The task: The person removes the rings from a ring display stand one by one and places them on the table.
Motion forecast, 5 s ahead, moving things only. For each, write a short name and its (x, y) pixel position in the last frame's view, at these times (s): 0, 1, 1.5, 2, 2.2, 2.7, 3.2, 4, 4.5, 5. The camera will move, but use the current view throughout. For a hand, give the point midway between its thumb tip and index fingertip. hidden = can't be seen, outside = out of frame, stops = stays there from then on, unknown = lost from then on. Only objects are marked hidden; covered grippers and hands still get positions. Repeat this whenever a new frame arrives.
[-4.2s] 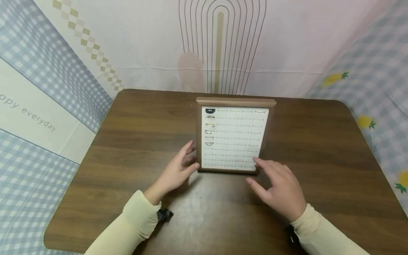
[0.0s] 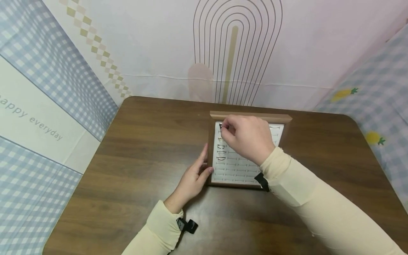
thick black ring: (221, 126) (222, 127) (222, 127) (222, 127) (222, 128) (230, 132) (255, 144) (281, 159) (285, 165) (285, 170)
right hand: (225, 129) (226, 130) (227, 130) (228, 131) (227, 132) (234, 137) (259, 150) (282, 165) (286, 170) (287, 175)

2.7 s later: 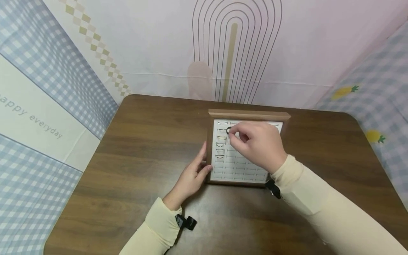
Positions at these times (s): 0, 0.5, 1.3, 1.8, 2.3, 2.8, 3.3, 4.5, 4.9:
thick black ring: (229, 130) (254, 142) (281, 157) (285, 164) (285, 168) (287, 172) (288, 175) (288, 179) (289, 179)
right hand: (233, 135) (258, 148) (281, 163) (285, 169) (286, 173) (289, 176) (288, 179) (288, 182) (289, 183)

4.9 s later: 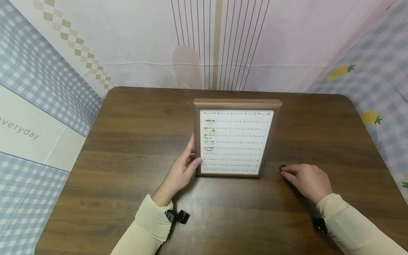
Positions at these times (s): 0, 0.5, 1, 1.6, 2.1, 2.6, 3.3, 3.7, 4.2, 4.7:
right hand: (282, 172) (283, 171) (277, 167) (260, 157) (241, 146) (235, 140) (227, 132) (223, 125) (214, 122) (209, 124)

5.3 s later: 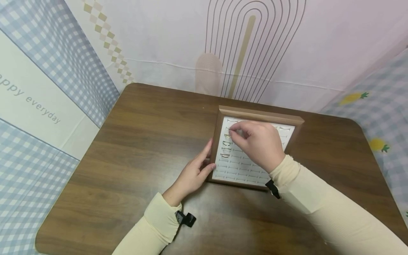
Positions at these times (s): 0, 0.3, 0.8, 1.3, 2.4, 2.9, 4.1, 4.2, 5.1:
thin metal ring: (230, 130) (230, 130) (230, 130) (232, 132) (250, 139) (271, 147) (294, 158) (294, 158) (306, 171)
right hand: (232, 131) (233, 132) (234, 134) (236, 134) (254, 141) (273, 150) (295, 163) (294, 164) (306, 176)

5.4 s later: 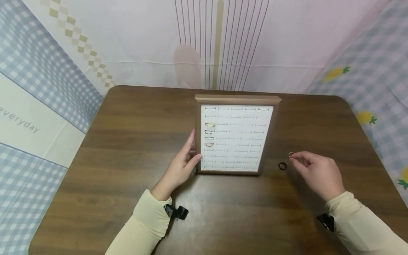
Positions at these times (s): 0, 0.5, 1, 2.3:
thin metal ring: (291, 154) (291, 159) (289, 166) hidden
right hand: (291, 159) (291, 162) (289, 167) (274, 156)

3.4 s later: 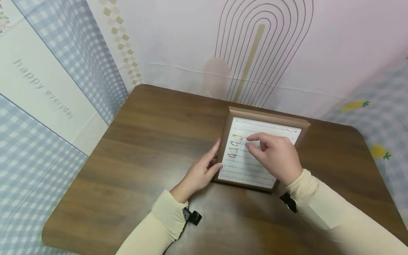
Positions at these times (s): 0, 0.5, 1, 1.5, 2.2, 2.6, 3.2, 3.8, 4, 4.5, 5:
gold ring: (237, 137) (236, 137) (236, 138) (237, 140) (242, 143) (253, 146) (273, 154) (289, 163) (293, 165) (297, 168) (302, 172)
right hand: (249, 142) (237, 138) (239, 140) (240, 141) (245, 145) (255, 150) (276, 159) (291, 167) (295, 170) (299, 174) (302, 178)

